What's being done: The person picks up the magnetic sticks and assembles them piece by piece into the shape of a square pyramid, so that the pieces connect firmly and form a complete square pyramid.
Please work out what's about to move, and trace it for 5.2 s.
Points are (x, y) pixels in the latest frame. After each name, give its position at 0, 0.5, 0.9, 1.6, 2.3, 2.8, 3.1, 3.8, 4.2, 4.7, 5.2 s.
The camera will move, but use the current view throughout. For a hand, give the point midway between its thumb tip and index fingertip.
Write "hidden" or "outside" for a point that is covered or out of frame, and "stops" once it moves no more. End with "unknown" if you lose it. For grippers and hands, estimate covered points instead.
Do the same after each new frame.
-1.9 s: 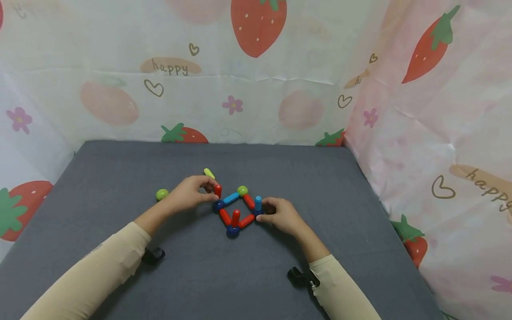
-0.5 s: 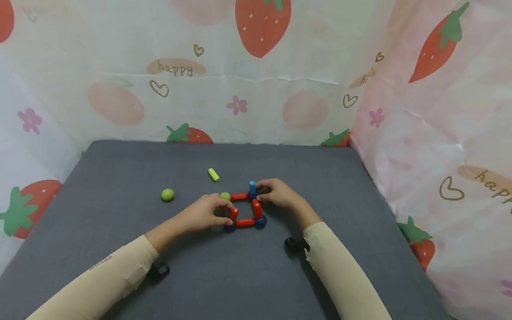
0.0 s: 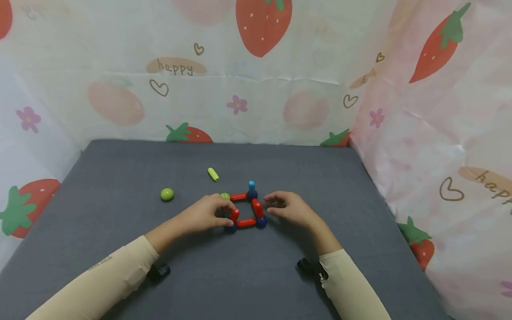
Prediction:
lime green magnetic stick: (213, 174) (213, 174) (213, 174) (213, 175) (214, 177) (217, 172) (219, 172) (222, 187) (224, 191) stops
left hand: (235, 215) (227, 192) (220, 177) (214, 172) (217, 176) (218, 173) (220, 173) (223, 187) (225, 190) (224, 192) (224, 196)
right hand: (261, 201) (258, 212) stops

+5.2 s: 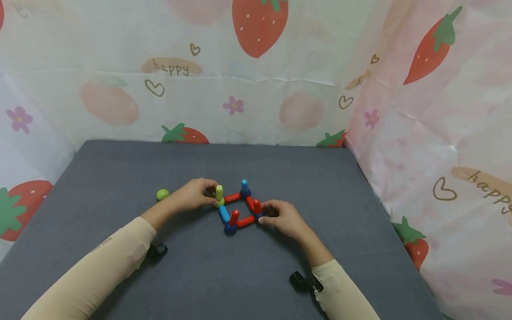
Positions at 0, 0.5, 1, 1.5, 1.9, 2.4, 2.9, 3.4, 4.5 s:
lime green magnetic stick: (219, 193) (214, 200) (214, 210) (216, 212) (217, 212) (217, 211) (225, 208) stops
red magnetic stick: (234, 217) (241, 215) (247, 212) stops
left hand: (221, 197) (216, 207) (216, 216) (218, 216) (218, 216) (221, 210) (226, 207) (228, 206) (223, 185)
right hand: (256, 210) (254, 200) (248, 192) (246, 190) (246, 190) (244, 187) (239, 190) (238, 192) (245, 204)

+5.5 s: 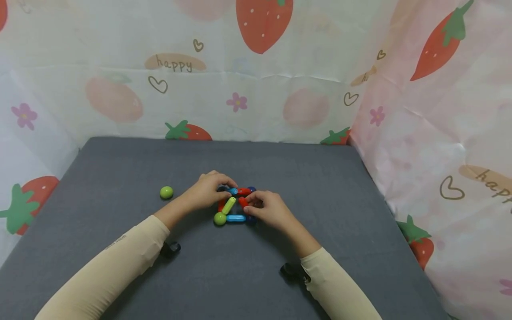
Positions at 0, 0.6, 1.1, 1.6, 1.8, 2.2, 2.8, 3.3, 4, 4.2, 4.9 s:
lime green magnetic ball: (166, 192) (166, 192) (166, 192) (166, 192) (166, 192) (166, 192) (172, 187) (192, 180) (225, 183) (232, 186) (236, 192)
left hand: (234, 190) (231, 189) (202, 183) (177, 183) (173, 183) (173, 189) (178, 186) (195, 181) (226, 183) (232, 186) (238, 192)
right hand: (243, 203) (245, 207) (248, 212) stops

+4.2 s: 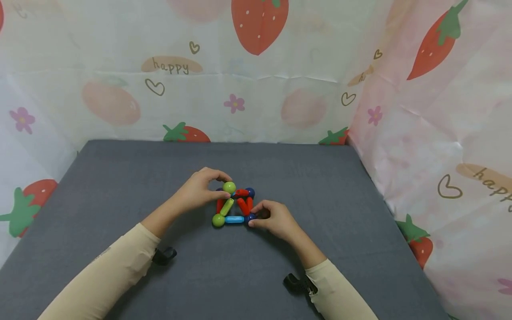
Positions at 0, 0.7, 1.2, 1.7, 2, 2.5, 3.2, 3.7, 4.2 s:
left hand: (230, 188) (236, 193) (236, 192) (236, 193) (229, 195) (220, 212) (214, 211) stops

